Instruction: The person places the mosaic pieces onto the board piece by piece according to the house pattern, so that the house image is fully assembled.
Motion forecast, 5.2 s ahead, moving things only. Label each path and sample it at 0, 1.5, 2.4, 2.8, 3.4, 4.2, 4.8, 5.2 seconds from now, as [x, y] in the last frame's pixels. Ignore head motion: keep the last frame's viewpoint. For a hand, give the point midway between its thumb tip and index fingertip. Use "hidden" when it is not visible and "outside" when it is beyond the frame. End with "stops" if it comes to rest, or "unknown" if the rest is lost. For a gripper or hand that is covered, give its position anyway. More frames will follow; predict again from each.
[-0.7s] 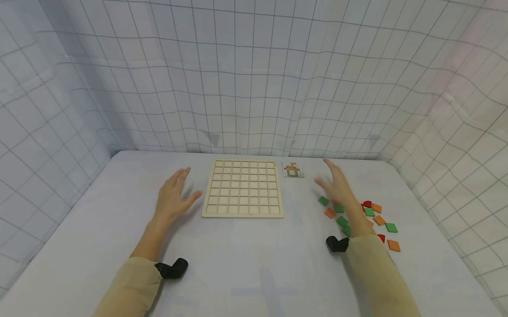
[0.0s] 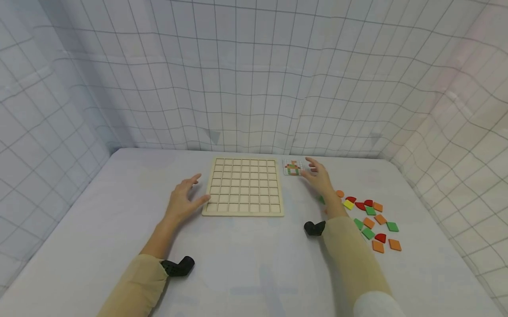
wooden grid board: [244, 186] [244, 186] [243, 189] [243, 194] [243, 202] [244, 212] [245, 221] [246, 226]
house pattern card: [293, 168] [293, 168] [294, 175] [295, 179] [295, 187] [296, 196] [298, 201] [301, 205]
left hand: [197, 185] [203, 194] [201, 200] [200, 205] [199, 214] [198, 226] [198, 235] [198, 241]
right hand: [295, 165] [290, 170] [291, 177] [291, 181] [291, 189] [293, 200] [296, 205] [297, 209]

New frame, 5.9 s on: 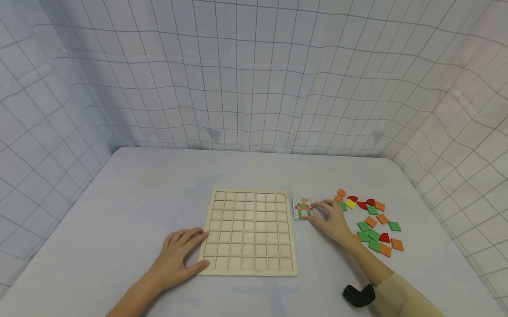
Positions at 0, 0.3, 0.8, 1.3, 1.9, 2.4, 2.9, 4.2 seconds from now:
right hand: [302, 213] [302, 215] [304, 217] [304, 217] [304, 217] [318, 199] [337, 188] [334, 193]

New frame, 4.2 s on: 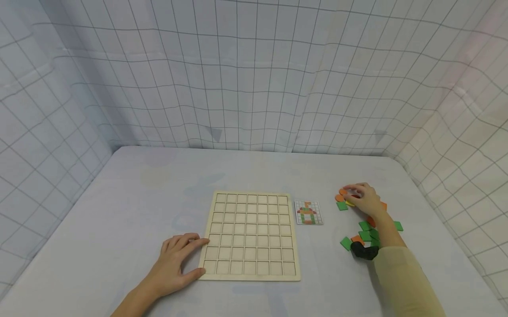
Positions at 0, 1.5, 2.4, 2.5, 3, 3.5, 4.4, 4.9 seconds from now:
orange round piece: [343, 191] [313, 176] [261, 184] [258, 186] [255, 192] [253, 195] stops
right hand: [335, 192] [306, 178] [255, 186] [251, 187] [247, 194] [245, 197] [244, 199] [246, 191]

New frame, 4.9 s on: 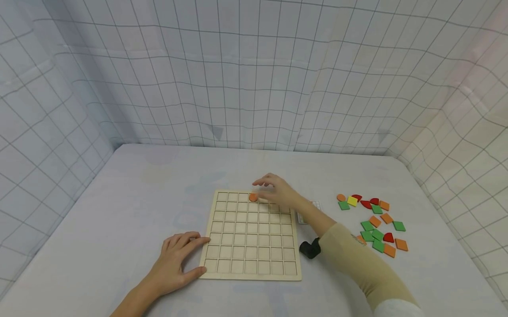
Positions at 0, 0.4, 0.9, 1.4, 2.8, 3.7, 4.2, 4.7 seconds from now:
orange round piece: [341, 197] [341, 197] [341, 197] [341, 197] [341, 197] [340, 196] [340, 193] [323, 184]
right hand: [248, 190] [266, 176] [308, 173] [331, 179] [337, 194] [334, 197] [332, 193] [317, 186]

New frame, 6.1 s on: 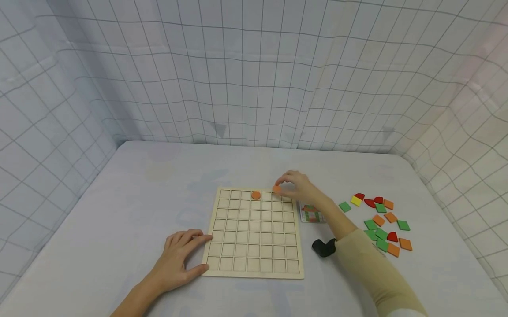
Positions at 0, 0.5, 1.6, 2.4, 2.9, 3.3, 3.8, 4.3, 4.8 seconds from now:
orange round piece: [276, 189] [270, 193] [266, 195] stops
right hand: [269, 190] [261, 193] [258, 196] [259, 194] [281, 177] [318, 173] [362, 182] [381, 194] [383, 203]

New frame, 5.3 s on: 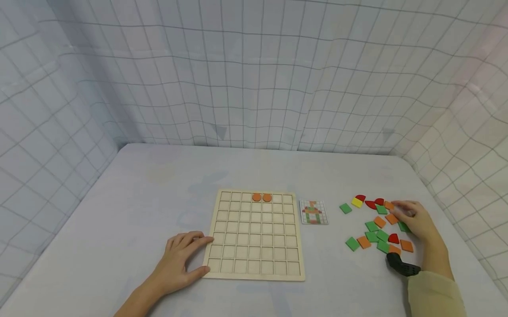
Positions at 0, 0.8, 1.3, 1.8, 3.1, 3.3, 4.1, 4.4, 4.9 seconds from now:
orange square piece: [389, 205] [391, 194] [367, 182] [328, 182] [262, 202] [259, 205] stops
right hand: [383, 206] [385, 195] [361, 184] [323, 184] [255, 203] [253, 205] [250, 207] [250, 207] [253, 201]

